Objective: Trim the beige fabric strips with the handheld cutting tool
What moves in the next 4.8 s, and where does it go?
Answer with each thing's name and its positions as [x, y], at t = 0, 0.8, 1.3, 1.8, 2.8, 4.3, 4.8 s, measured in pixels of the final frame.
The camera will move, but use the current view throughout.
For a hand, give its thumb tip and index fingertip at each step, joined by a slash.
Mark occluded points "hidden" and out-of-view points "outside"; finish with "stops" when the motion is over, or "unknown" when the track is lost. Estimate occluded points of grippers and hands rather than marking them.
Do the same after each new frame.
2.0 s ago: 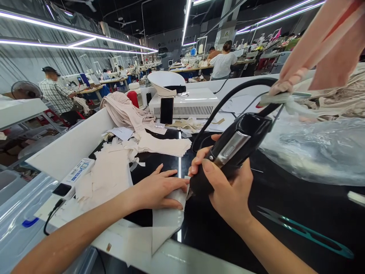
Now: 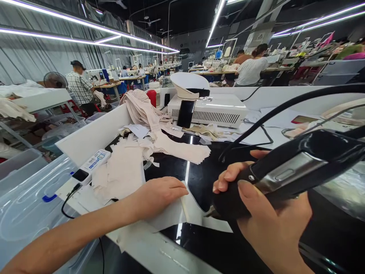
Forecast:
black handheld cutting tool: [288, 174] [282, 186] [242, 149] [234, 149] [250, 151] [254, 160] [301, 179]
beige fabric piece: [181, 210] [181, 218] [184, 220] [184, 220] [183, 218] [184, 212] [179, 205]
left hand: [173, 192]/[187, 196] [179, 196]/[186, 198] [182, 197]/[188, 200] [183, 197]/[188, 200] [181, 199]/[184, 200] [184, 211]/[188, 212] [187, 209]/[191, 211]
right hand: [232, 171]/[248, 157] [241, 182]/[259, 164] [208, 147]/[230, 136] [201, 148]/[222, 136] [210, 150]/[233, 141] [211, 157]/[227, 157] [240, 170]/[262, 159]

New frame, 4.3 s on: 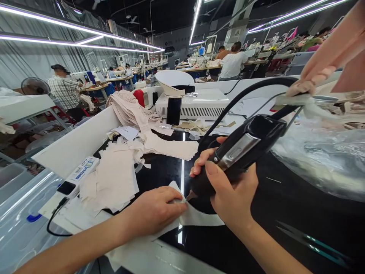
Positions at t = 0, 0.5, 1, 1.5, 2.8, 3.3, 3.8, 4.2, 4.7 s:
black handheld cutting tool: [237, 154] [285, 168] [283, 174] [281, 166] [250, 157] hidden hidden hidden [256, 131]
beige fabric piece: [180, 212] [174, 205] [168, 199] [171, 203] [175, 207] [187, 209] [174, 171] [168, 143] [163, 145]
left hand: [179, 211]/[183, 211] [181, 208]/[186, 209] [180, 208]/[184, 213] [178, 212]/[187, 217] [188, 220]/[194, 221] [191, 201]/[185, 199] [170, 140]/[172, 140] [163, 133]/[158, 131] [148, 156]/[145, 155]
right hand: [197, 155]/[212, 152] [224, 166]/[244, 152] [223, 173]/[244, 157] [224, 165]/[243, 151] [201, 161]/[224, 147] unknown

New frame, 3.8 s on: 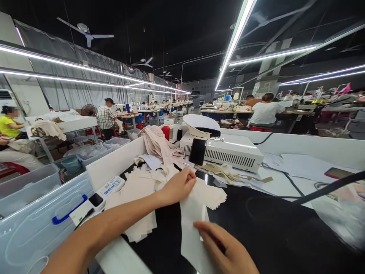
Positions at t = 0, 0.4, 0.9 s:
beige fabric piece: [193, 217] [189, 183] [183, 182]
left hand: [192, 180]/[194, 180] [184, 170]/[180, 166] [166, 190]/[164, 188]

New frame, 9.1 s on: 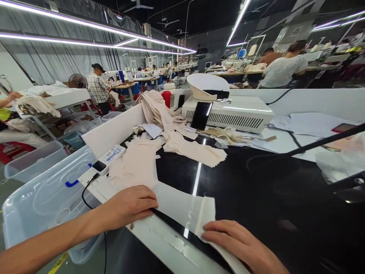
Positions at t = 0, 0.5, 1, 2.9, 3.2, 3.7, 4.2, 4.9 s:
black handheld cutting tool: [351, 189] [351, 189] [351, 189] outside [333, 195] [308, 217] [292, 210] [282, 210]
beige fabric piece: [180, 207] [182, 209] [177, 208] [185, 202] [183, 201] [183, 201] [183, 199] [184, 197]
left hand: [154, 213]/[160, 210] [154, 210]/[155, 214] [149, 188]/[149, 194] [180, 211]/[194, 220] [202, 245]/[197, 232] [198, 234]/[195, 241] [204, 237]/[199, 240] [200, 226]/[203, 237]

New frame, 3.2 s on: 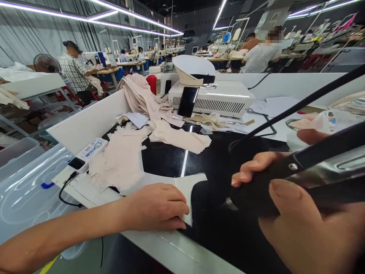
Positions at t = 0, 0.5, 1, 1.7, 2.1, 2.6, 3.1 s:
black handheld cutting tool: [317, 175] [300, 206] [282, 199] [272, 200] [268, 198] [264, 199] [263, 198]
left hand: [188, 227]/[183, 216] [184, 218]/[181, 224] [189, 220]/[185, 223] [186, 211]/[189, 220] [182, 214]/[187, 218] [193, 217]/[184, 215] [193, 215]/[184, 212]
right hand: [240, 166]/[281, 147] [258, 207]/[246, 171] [245, 204]/[240, 173] [234, 202]/[244, 171] [233, 205]/[243, 173] [238, 205]/[245, 172] [239, 203]/[247, 173]

